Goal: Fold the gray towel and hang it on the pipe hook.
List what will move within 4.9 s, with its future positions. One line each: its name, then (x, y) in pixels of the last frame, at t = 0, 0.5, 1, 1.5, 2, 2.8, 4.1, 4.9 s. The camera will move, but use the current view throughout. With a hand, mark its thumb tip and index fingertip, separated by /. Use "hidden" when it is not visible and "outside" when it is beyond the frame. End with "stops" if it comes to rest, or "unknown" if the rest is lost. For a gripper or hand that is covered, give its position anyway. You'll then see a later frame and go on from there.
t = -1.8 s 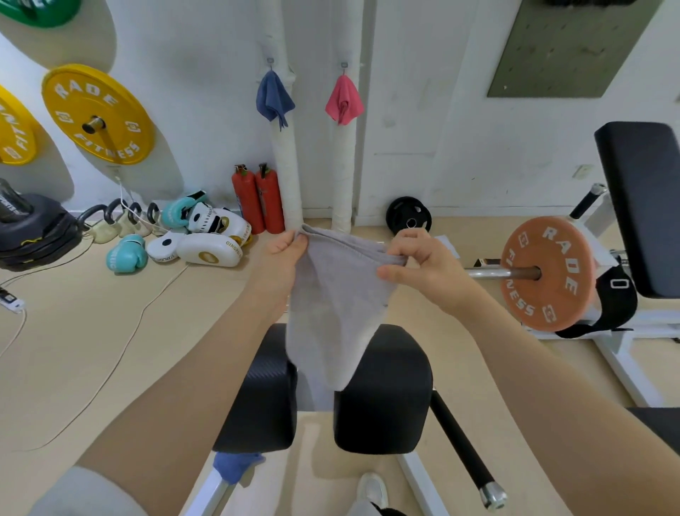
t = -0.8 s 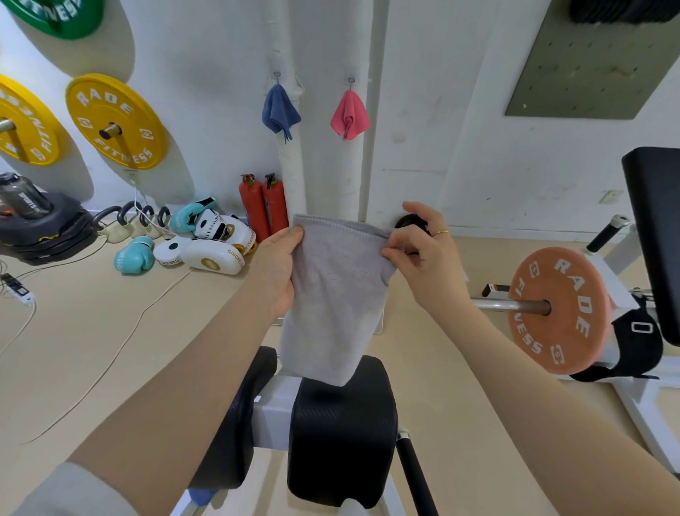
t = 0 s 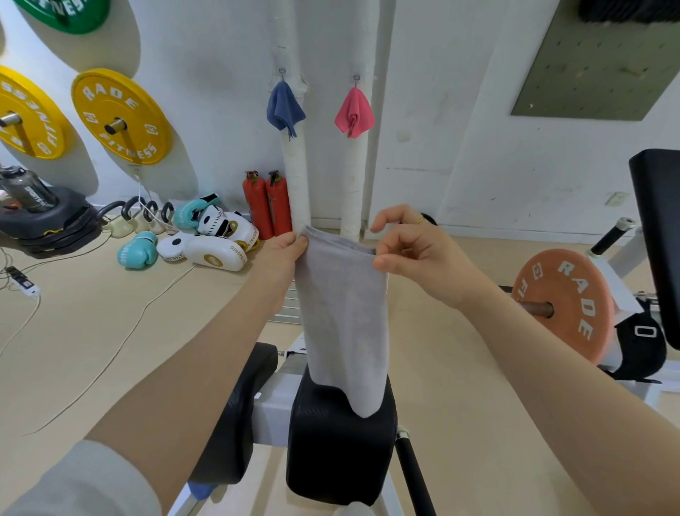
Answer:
gray towel: (345, 317) (351, 295) (352, 294) (362, 297) (333, 417) (343, 423) (334, 416) (335, 416)
left hand: (306, 235)/(319, 238) (304, 228)/(323, 224) (323, 231)/(340, 236) (323, 280)/(339, 282) (292, 446)/(310, 444) (325, 363)/(330, 364) (305, 367)/(306, 370) (304, 357)/(303, 360)
right hand: (369, 259)/(380, 262) (386, 242)/(380, 232) (398, 263)/(388, 238) (386, 312)/(380, 303) (362, 492)/(351, 483) (359, 358)/(351, 351) (315, 362)/(313, 364) (312, 350)/(306, 339)

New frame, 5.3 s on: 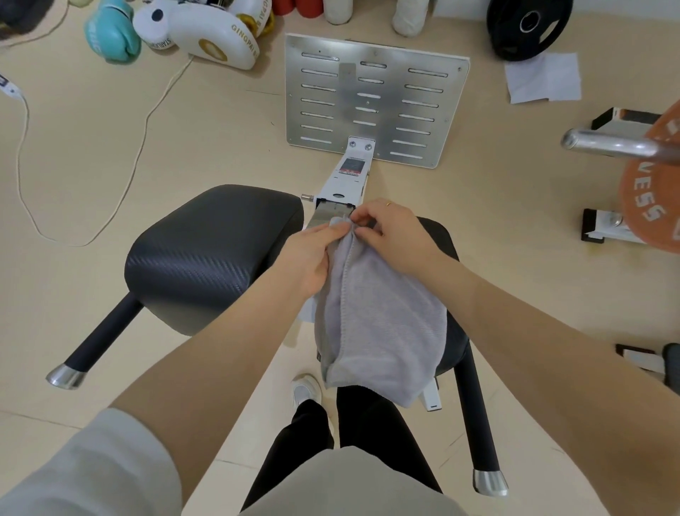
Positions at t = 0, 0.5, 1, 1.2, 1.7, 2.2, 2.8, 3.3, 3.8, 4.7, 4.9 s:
gray towel: (382, 317) (380, 319) (377, 322) (379, 322) (382, 322) (367, 333) (369, 335) (362, 341) (366, 328) (368, 407) (370, 433)
left hand: (349, 227)/(355, 227) (348, 229)/(350, 231) (352, 233)/(354, 241) (345, 231)/(351, 241) (366, 281)/(347, 301) (330, 295)/(319, 303) (335, 347)/(319, 356) (313, 363)/(310, 365) (331, 380)/(318, 353) (329, 443)/(317, 387) (318, 457)/(343, 426)
right hand: (357, 228)/(349, 221) (344, 217)/(345, 218) (359, 216)/(357, 223) (357, 216)/(349, 218) (379, 205)/(371, 207) (384, 247)/(379, 213) (417, 349)/(422, 374) (410, 349)/(422, 350) (403, 366)/(423, 370) (401, 472)/(390, 452) (433, 509)/(395, 484)

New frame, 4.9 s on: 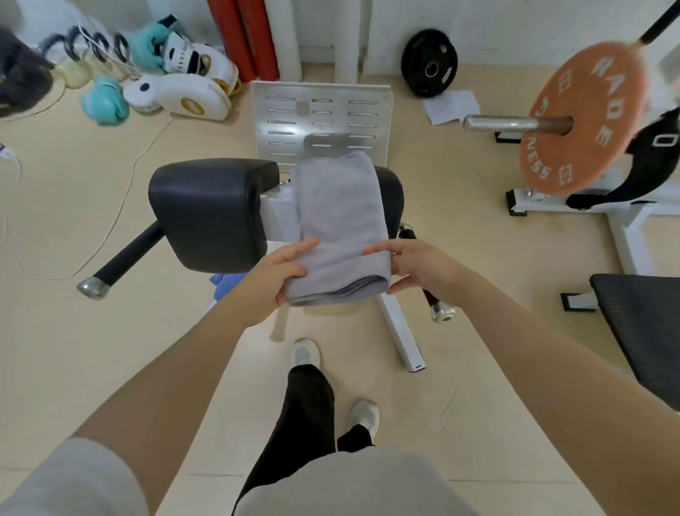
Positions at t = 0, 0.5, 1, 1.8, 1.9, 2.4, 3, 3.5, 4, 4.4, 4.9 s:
gray towel: (339, 229) (325, 139) (330, 154) (337, 159) (337, 158) (312, 200) outside outside outside outside outside
left hand: (307, 266)/(321, 240) (269, 108)/(296, 158) (311, 150)/(307, 117) (356, 220)/(346, 150) (358, 215)/(343, 144) (352, 197)/(328, 177) outside outside outside outside outside
right hand: (388, 269)/(360, 260) (359, 145)/(360, 157) (372, 158)/(376, 169) (363, 185)/(375, 183) (361, 184)/(368, 178) (353, 192)/(336, 173) (42, 202)/(43, 200) outside outside outside outside

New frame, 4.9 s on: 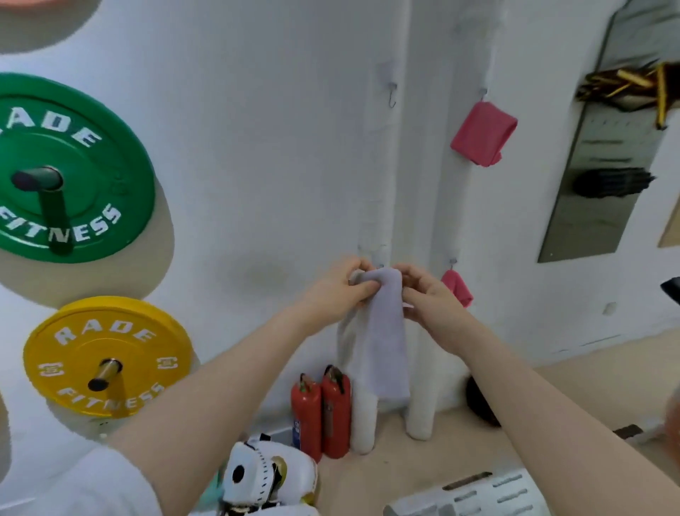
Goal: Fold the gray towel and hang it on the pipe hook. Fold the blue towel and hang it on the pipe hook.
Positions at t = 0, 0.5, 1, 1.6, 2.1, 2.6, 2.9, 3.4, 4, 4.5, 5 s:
gray towel: (376, 332) (377, 173) (391, 123) (394, 130) (394, 163) stops
blue towel: outside outside outside outside outside outside outside outside outside outside (475, 509)
left hand: (376, 284)/(375, 282) (376, 149)/(374, 147) (388, 86)/(382, 87) (379, 162)/(367, 144) (394, 284)/(396, 287) (516, 456)/(522, 464) outside outside outside outside (468, 418)/(475, 407)
right hand: (392, 291)/(379, 277) (390, 147)/(380, 143) (401, 86)/(403, 87) (403, 158)/(405, 141) (421, 299)/(413, 302) (609, 507)/(592, 506) outside outside outside outside (503, 464)/(491, 457)

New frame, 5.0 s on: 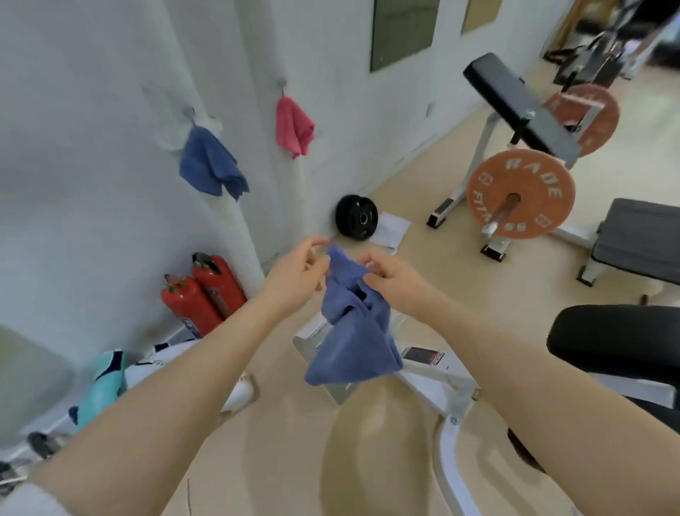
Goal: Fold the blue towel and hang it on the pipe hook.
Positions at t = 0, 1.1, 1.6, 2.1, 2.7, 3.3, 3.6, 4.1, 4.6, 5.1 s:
blue towel: (352, 325) (354, 222) (364, 188) (386, 207) (367, 176) (325, 187) (305, 192) (274, 200) (273, 178) (284, 202)
left hand: (326, 255)/(331, 240) (351, 170)/(362, 131) (292, 110)/(305, 112) (365, 159)/(361, 166) (344, 125)/(348, 101) (287, 127)/(280, 141) (248, 112)/(263, 112) (286, 165)/(279, 170) (226, 130)/(232, 148) (247, 160)/(251, 170)
right hand: (366, 279)/(355, 279) (354, 176)/(351, 176) (375, 182)/(384, 197) (378, 155)/(379, 158) (344, 158)/(352, 162) (310, 148)/(312, 155) (328, 178)/(325, 183) (291, 159)/(285, 155) (288, 137)/(289, 149) (303, 155)/(296, 160)

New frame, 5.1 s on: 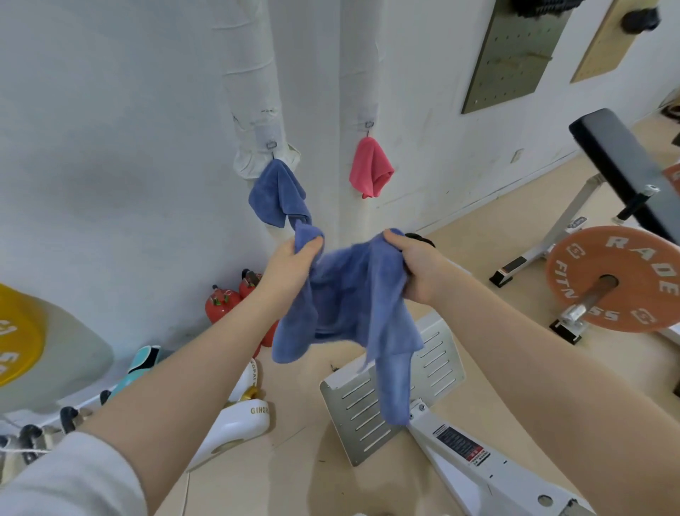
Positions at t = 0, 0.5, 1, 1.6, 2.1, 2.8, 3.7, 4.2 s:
blue towel: (353, 303) (330, 314) (281, 322) (233, 328) (277, 344) (330, 282) (341, 274) (297, 303)
left hand: (321, 235)/(322, 247) (341, 251)/(343, 269) (274, 255)/(283, 236) (248, 262)/(252, 276) (246, 241)/(284, 276) (277, 191)/(297, 208) (223, 231)/(241, 252) (189, 243)/(205, 261)
right hand: (383, 237)/(375, 245) (351, 218)/(341, 233) (317, 248)/(304, 241) (234, 270)/(239, 282) (246, 263)/(260, 283) (362, 312)/(372, 311) (396, 206)/(388, 213) (369, 265)/(364, 266)

